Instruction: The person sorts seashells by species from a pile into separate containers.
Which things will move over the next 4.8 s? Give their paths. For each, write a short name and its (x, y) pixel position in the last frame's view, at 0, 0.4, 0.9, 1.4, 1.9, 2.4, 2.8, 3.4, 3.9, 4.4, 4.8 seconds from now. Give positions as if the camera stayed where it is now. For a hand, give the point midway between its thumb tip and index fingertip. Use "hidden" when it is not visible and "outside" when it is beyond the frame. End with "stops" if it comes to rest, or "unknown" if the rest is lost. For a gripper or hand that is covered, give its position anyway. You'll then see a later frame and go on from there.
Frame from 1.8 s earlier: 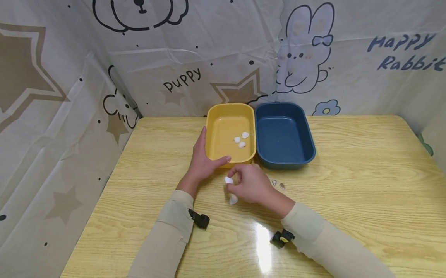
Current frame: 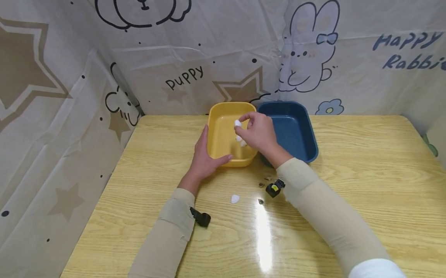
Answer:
right hand: (237, 125) (237, 120) (236, 121) (235, 120) (241, 119) (245, 123) (240, 136) (232, 162) (232, 181) (231, 189) (232, 193)

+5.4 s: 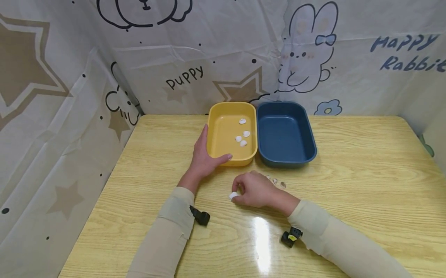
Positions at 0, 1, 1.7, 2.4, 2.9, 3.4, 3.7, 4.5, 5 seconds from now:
white clam shell: (233, 196) (236, 198) (233, 186) (231, 159) (231, 133) (231, 120) (230, 120) (237, 125) (241, 128)
right hand: (233, 195) (235, 197) (232, 185) (230, 159) (230, 134) (230, 121) (230, 121) (230, 121) (238, 117)

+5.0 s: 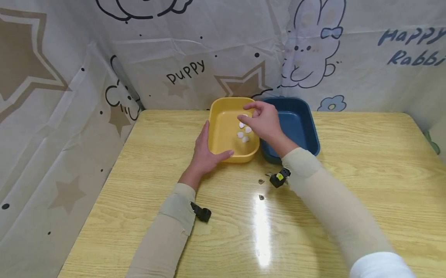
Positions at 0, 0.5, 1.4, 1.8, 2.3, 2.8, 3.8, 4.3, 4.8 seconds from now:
small brown snail shell: (261, 181) (261, 181) (261, 181) (261, 181) (261, 181) (261, 181) (263, 175) (260, 157) (264, 131)
right hand: (240, 113) (244, 122) (257, 151) (259, 164) (260, 178) (260, 180) (261, 175) (259, 159) (263, 133)

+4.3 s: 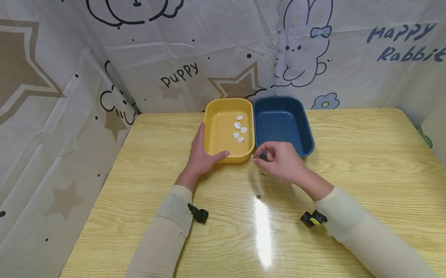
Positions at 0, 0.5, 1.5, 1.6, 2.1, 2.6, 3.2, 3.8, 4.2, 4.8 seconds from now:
small brown snail shell: (254, 157) (257, 130) (262, 122) (263, 122) (261, 136) stops
right hand: (254, 158) (257, 133) (261, 123) (262, 123) (262, 124) (261, 124) (260, 135) (263, 157) (263, 169) (264, 174)

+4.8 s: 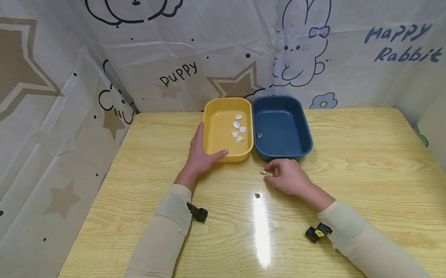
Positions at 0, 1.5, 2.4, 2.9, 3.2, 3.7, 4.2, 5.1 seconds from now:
cream and brown spiral shell: (265, 173) (263, 157) (266, 125) (267, 127) (268, 135) stops
right hand: (263, 173) (262, 158) (266, 127) (267, 128) (268, 128) (268, 130) (276, 145) (282, 176)

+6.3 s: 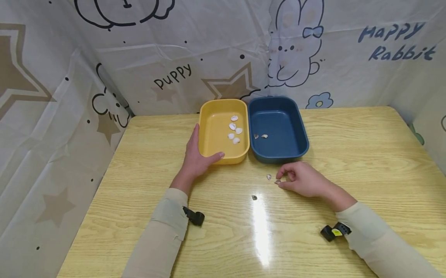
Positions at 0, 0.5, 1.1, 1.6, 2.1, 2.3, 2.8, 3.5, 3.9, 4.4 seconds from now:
tan pointed spiral shell: (277, 182) (276, 182) (274, 165) (269, 137) (262, 122) (261, 122) (261, 125) (259, 134) stops
right hand: (276, 182) (275, 182) (274, 167) (268, 139) (261, 123) (261, 123) (261, 126) (262, 124) (265, 136) (265, 158)

